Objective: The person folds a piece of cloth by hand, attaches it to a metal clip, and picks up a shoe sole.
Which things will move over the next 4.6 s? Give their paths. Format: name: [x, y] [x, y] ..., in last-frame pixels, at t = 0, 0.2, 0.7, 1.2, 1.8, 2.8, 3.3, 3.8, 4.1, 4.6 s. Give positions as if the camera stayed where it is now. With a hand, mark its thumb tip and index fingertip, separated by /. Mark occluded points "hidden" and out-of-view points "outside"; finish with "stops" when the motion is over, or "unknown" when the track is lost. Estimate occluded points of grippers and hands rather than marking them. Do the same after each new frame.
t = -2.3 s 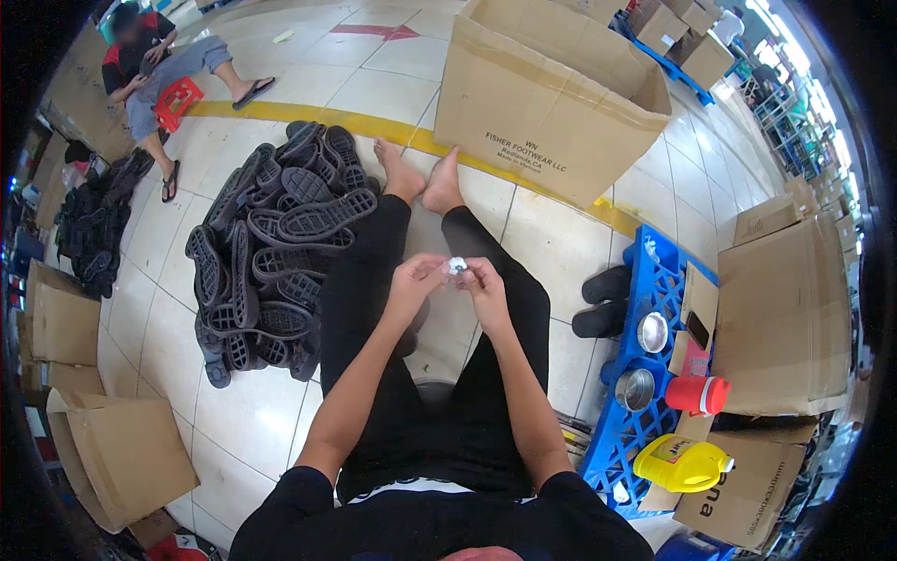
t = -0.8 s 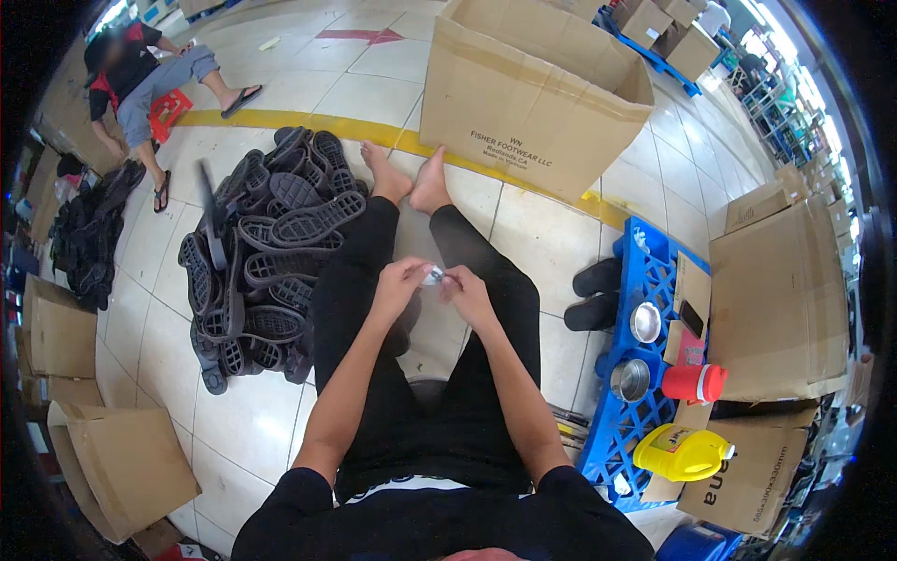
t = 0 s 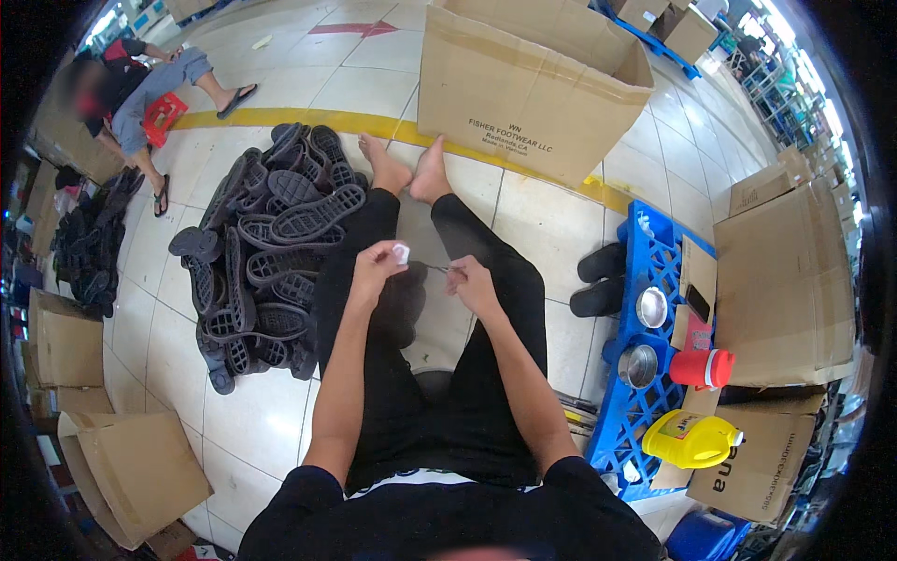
small white cloth: [401, 254] [411, 244] [411, 254] [421, 250] [419, 246] [417, 250] [423, 248] [430, 257] stops
metal clip: [440, 269] [451, 283] [440, 296] stops
left hand: [403, 251]/[408, 248] [399, 238]/[411, 231] [403, 241]/[418, 237] [416, 251]/[421, 247] [417, 247]/[423, 236] [419, 252]/[411, 226] [416, 251]/[417, 241] [408, 245]/[415, 239] [410, 247]/[416, 238] [424, 256]/[426, 249]
right hand: [450, 271]/[452, 270] [450, 281]/[457, 275] [428, 249]/[430, 247] [431, 250]/[425, 251] [433, 253]/[426, 239] [431, 252]/[429, 242] [440, 243]/[435, 247] [442, 257]/[438, 261] stops

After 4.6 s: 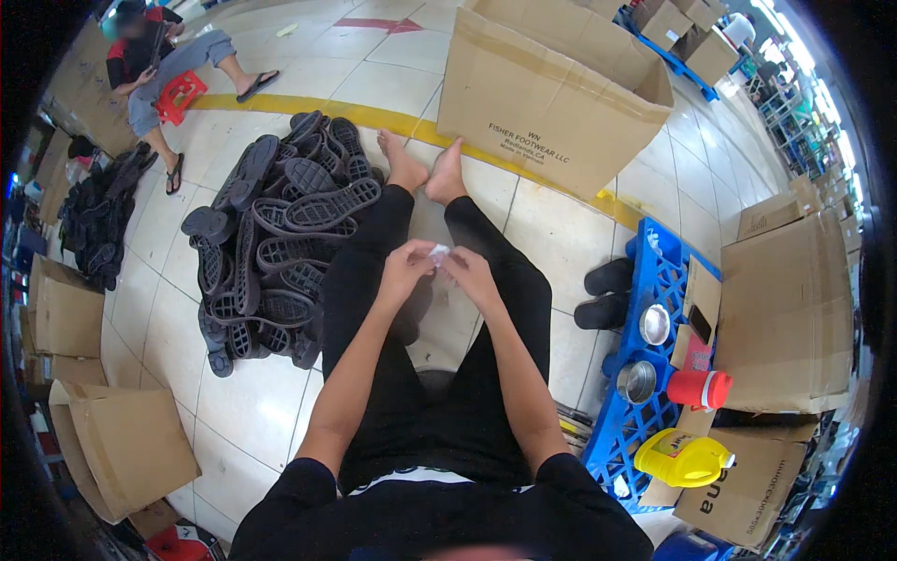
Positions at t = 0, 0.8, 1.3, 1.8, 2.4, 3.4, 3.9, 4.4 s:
left hand: [434, 255]/[436, 248] [422, 245]/[425, 231] [423, 243]/[425, 241] [436, 258]/[434, 253] stops

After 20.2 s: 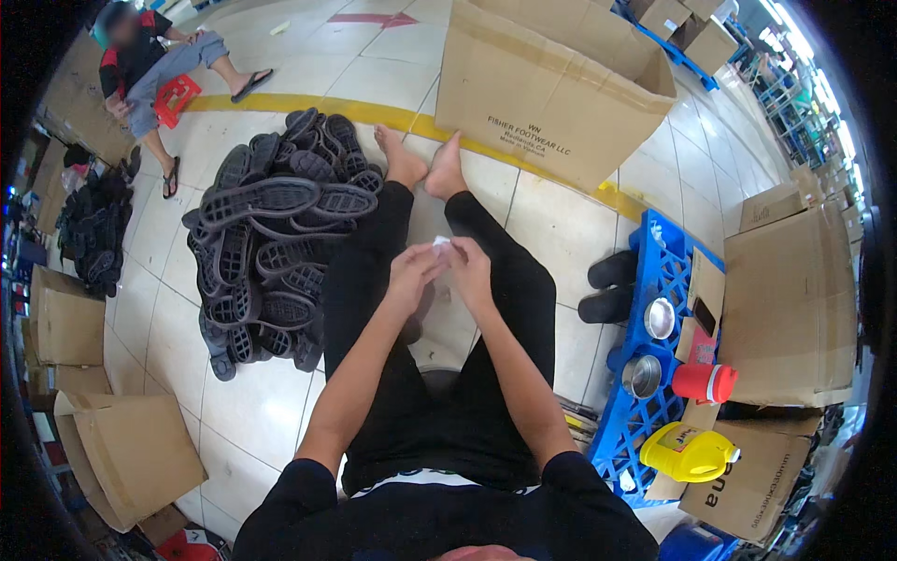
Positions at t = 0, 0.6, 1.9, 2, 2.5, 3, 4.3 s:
small white cloth: [442, 244] [446, 256] [404, 232] [408, 230] [394, 212] [358, 274] [403, 390]
metal clip: hidden hidden hidden hidden [441, 209] [462, 340] [480, 384]
left hand: [434, 252]/[436, 246] [440, 263]/[445, 258] [403, 236]/[408, 235] [409, 232]/[415, 232] [391, 221]/[401, 216] [353, 294]/[375, 254] [413, 374]/[394, 338]
right hand: [449, 248]/[453, 241] [455, 256]/[458, 251] [441, 302]/[448, 301] [448, 301]/[455, 298] [441, 217]/[436, 206] [484, 374]/[472, 277] [495, 403]/[496, 349]

